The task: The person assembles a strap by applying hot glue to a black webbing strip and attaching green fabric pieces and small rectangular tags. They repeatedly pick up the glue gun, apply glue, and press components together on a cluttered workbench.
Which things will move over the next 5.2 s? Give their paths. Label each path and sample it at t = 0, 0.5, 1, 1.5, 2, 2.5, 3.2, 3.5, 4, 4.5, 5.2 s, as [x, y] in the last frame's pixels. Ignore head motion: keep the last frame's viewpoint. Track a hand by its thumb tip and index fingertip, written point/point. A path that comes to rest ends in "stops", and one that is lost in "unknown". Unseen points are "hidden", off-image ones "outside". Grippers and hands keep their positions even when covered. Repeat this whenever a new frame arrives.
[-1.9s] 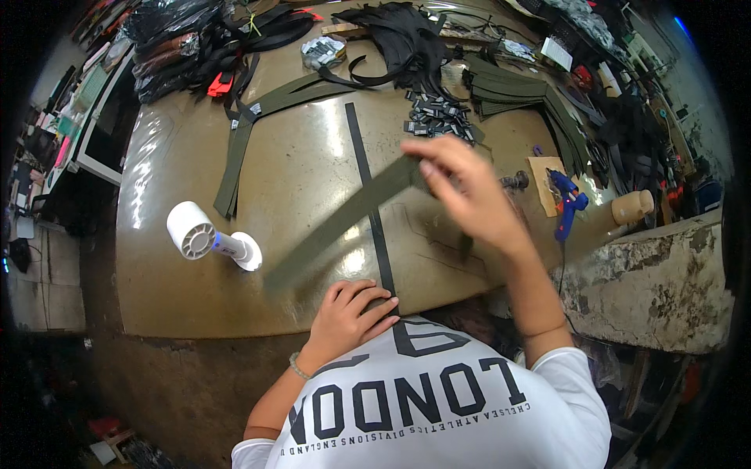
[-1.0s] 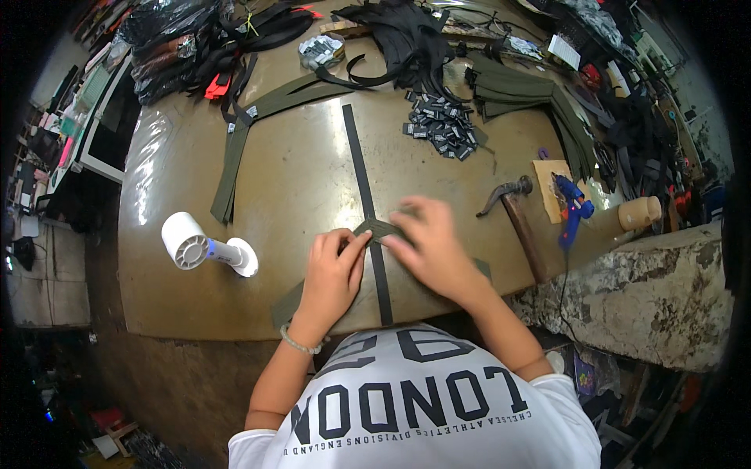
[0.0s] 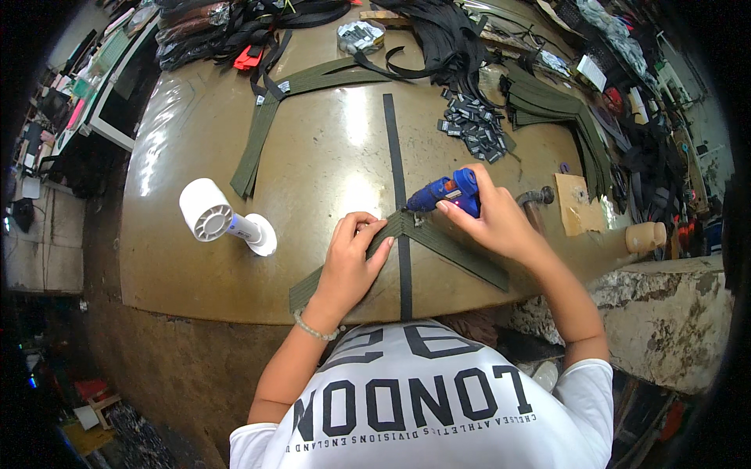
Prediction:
blue hot glue gun: [449, 192] [456, 240] [605, 220] stops
black webbing strip: [400, 200] [400, 200] [400, 200] [400, 200] [400, 200] [400, 200] [410, 212] stops
left hand: [389, 243]/[383, 224] [388, 241]/[382, 223] [385, 242]/[379, 224] [385, 243]/[380, 224] [389, 256]/[385, 237] [393, 289]/[399, 266] [393, 264]/[392, 254] [395, 261]/[393, 251] [399, 252]/[393, 242] [403, 253]/[403, 232] [404, 252]/[405, 225]
right hand: [444, 209]/[460, 177] [449, 256]/[465, 226] [598, 226]/[601, 247] [485, 150]/[490, 145] [445, 236]/[433, 227] [412, 243]/[417, 225] [414, 249]/[420, 242] [413, 245]/[417, 241] [420, 249]/[414, 237] [408, 204]/[413, 205] [436, 272]/[420, 252]

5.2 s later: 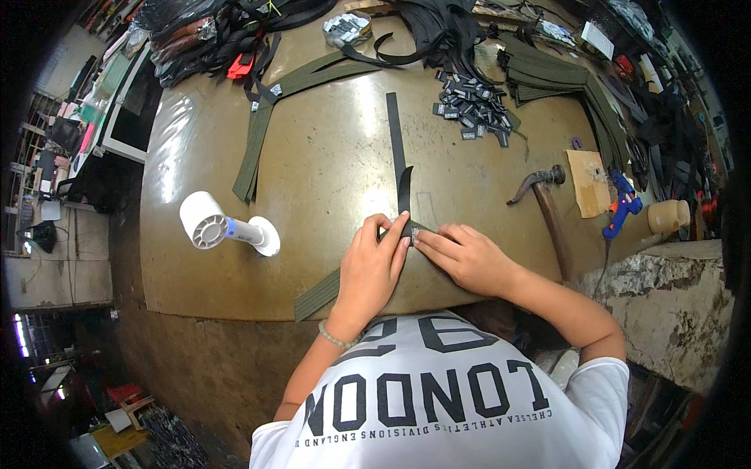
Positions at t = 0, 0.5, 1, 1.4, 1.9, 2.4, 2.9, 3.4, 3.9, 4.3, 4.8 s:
blue hot glue gun: [624, 199] [624, 199] [624, 199] [624, 199] [624, 199] [624, 199] [624, 199] [624, 199] [627, 195] [479, 203] [472, 218]
claw hammer with wooden handle: [550, 216] [545, 202] [466, 237] [535, 204] [554, 208] stops
V-shaped green strap: [407, 232] [407, 232] [407, 232] [408, 237] [406, 198] [421, 232] [403, 224] [407, 226] [421, 215] stops
black webbing strip: [404, 203] [405, 201] [405, 201] [410, 204] [411, 165] [413, 186] [410, 245] [418, 250] [420, 240] stops
left hand: [406, 244]/[406, 216] [397, 245]/[401, 216] [368, 238]/[376, 221] [404, 249]/[396, 228] [403, 229]/[400, 226] [408, 227]/[399, 230] [392, 227]/[388, 206] [395, 239]/[406, 216] [404, 236]/[403, 214] [410, 250]/[405, 227] [407, 249]/[407, 226]
right hand: [442, 263]/[424, 243] [534, 210]/[548, 194] [446, 261]/[462, 255] [536, 218]/[547, 204] [391, 204]/[396, 214] [417, 205]/[403, 186] [415, 233]/[403, 217] [442, 290]/[435, 281] [618, 195]/[625, 198] [476, 214]/[487, 198] [471, 228]/[485, 209]

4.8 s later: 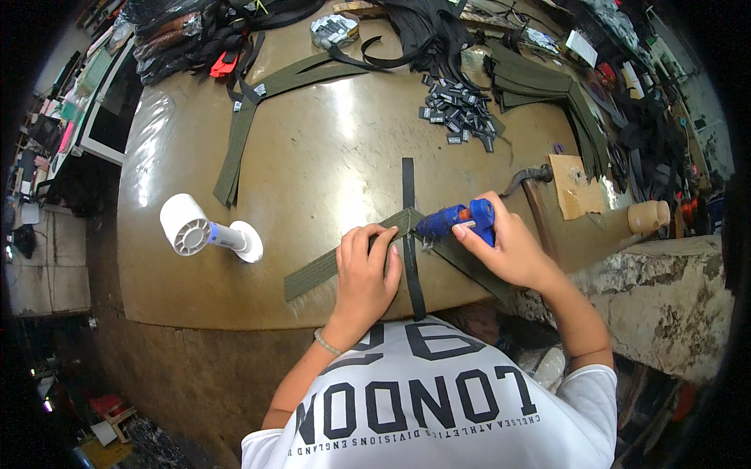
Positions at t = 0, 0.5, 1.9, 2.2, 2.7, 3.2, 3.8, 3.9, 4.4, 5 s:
blue hot glue gun: [460, 222] [459, 257] [594, 210] stops
bunch of white-and-black labels: hidden hidden [335, 32] [332, 28] [399, 213] [364, 239] [364, 248] [364, 251] [365, 253] [374, 271]
single white-and-black label: hidden hidden hidden hidden hidden hidden [382, 225] [393, 224] [395, 245] [419, 275]
left hand: [393, 253]/[392, 230] [389, 254]/[394, 234] [391, 255]/[395, 228] [394, 253]/[395, 228] [367, 261]/[323, 210] [371, 230]/[389, 215] [370, 226]/[374, 225] [373, 232]/[371, 236] [368, 238]/[375, 225] [411, 273]/[401, 270]
right hand: [458, 231]/[471, 212] [459, 270]/[469, 245] [332, 36]/[344, 28] [329, 28]/[342, 21] [405, 223]/[397, 213] [388, 250]/[382, 239] [404, 225]/[405, 217] [411, 219]/[410, 214] [417, 250]/[406, 244] [415, 266]/[409, 256]

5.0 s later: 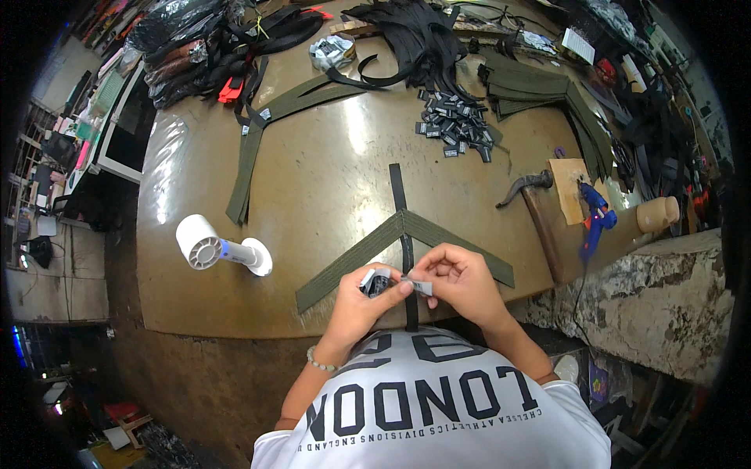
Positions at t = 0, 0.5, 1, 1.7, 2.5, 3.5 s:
black webbing strip: [407, 246] [407, 246] [407, 246] [407, 246] [407, 246] [400, 192]
bunch of white-and-black labels: [374, 283] [368, 288] [369, 292] [376, 235] [381, 237] hidden
single white-and-black label: [418, 286] [412, 278] [413, 280] [404, 229] [408, 228] [247, 122]
left hand: [409, 285]/[401, 282] [406, 285]/[402, 276] [402, 285]/[400, 276] [393, 229]/[380, 231] [397, 233]/[390, 225] [407, 239]/[403, 214]
right hand: [412, 277]/[408, 268] [419, 285]/[413, 277] [415, 282]/[412, 278] [404, 225]/[417, 227] [421, 254]/[426, 239] [517, 191]/[531, 172]

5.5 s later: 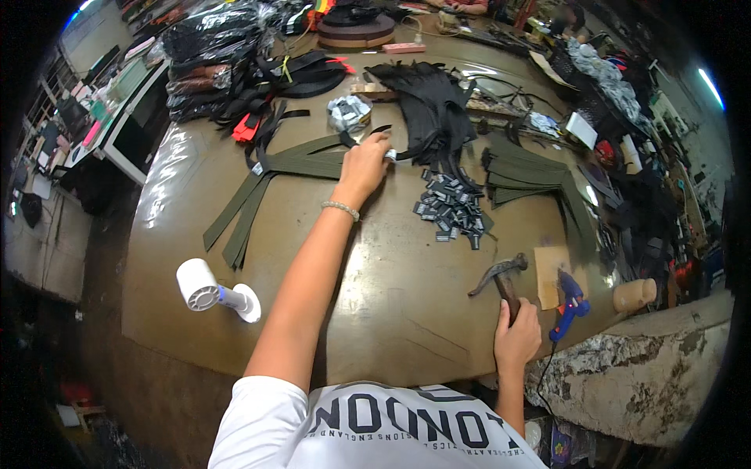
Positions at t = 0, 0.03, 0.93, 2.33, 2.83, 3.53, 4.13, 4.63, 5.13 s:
blue hot glue gun: [571, 303] [571, 303] [571, 303] [426, 304] [415, 289] [552, 300] stops
claw hammer with wooden handle: [507, 293] [508, 294] [495, 311] stops
bunch of white-and-black labels: [391, 155] [391, 153] [364, 365] [364, 389] [363, 388] [352, 396] [357, 394] stops
black webbing strip: [408, 154] [405, 152] [376, 284] stops
V-shaped green strap: hidden hidden hidden hidden hidden [571, 175] [556, 160] [376, 302] [374, 301]
left hand: [383, 158]/[387, 144] [388, 156]/[389, 143] [374, 366]/[364, 360] [379, 389]/[380, 360] [380, 388]/[379, 358] [372, 391]/[369, 375] [376, 390]/[372, 373] stops
right hand: [505, 305]/[520, 302] [505, 305]/[521, 301] [369, 196]/[376, 195] [428, 320]/[440, 288] [418, 306]/[423, 277] [585, 205]/[592, 198] [552, 176]/[552, 165] [384, 305]/[383, 291] [381, 309]/[379, 299]

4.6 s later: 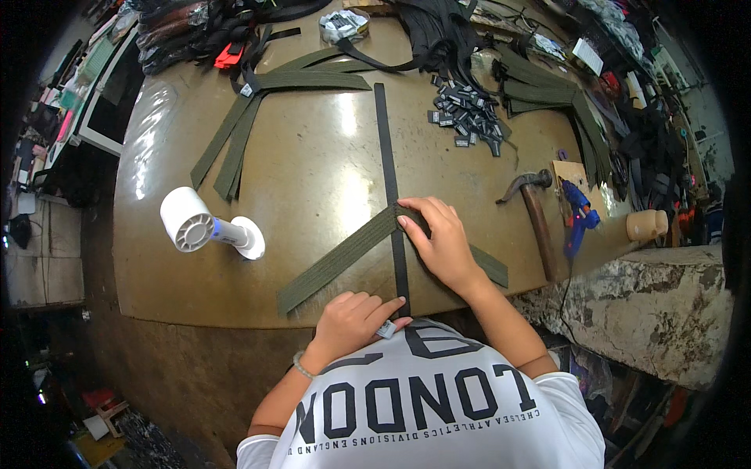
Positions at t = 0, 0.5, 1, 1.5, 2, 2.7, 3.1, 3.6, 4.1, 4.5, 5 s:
blue hot glue gun: [580, 213] [580, 213] [580, 213] [602, 209] [452, 196] [451, 224] [448, 250] [601, 210] stops
bunch of white-and-black labels: [386, 329] [387, 323] [372, 258] [371, 258] [370, 256] [372, 255] [371, 256] [370, 257] [366, 261] [369, 258] [364, 233]
small black-and-white tag: hidden hidden hidden hidden hidden hidden hidden hidden [492, 144] [431, 230] [388, 225]
left hand: [405, 320]/[399, 302] [408, 318]/[398, 299] [379, 247]/[385, 227] [382, 244]/[380, 224] [380, 243]/[378, 223] [382, 243]/[380, 224] [382, 243]/[380, 224] [381, 244]/[380, 224] [376, 245]/[378, 219] [399, 247]/[396, 239] [383, 229]/[368, 234]
right hand: [405, 220]/[403, 205] [401, 225]/[397, 214] [565, 214]/[581, 221] [593, 205]/[608, 201] [446, 209]/[460, 185] [445, 239]/[460, 208] [443, 268]/[459, 236] [599, 214]/[609, 223] [490, 151]/[498, 149] [441, 232]/[437, 220] [425, 237]/[425, 232]

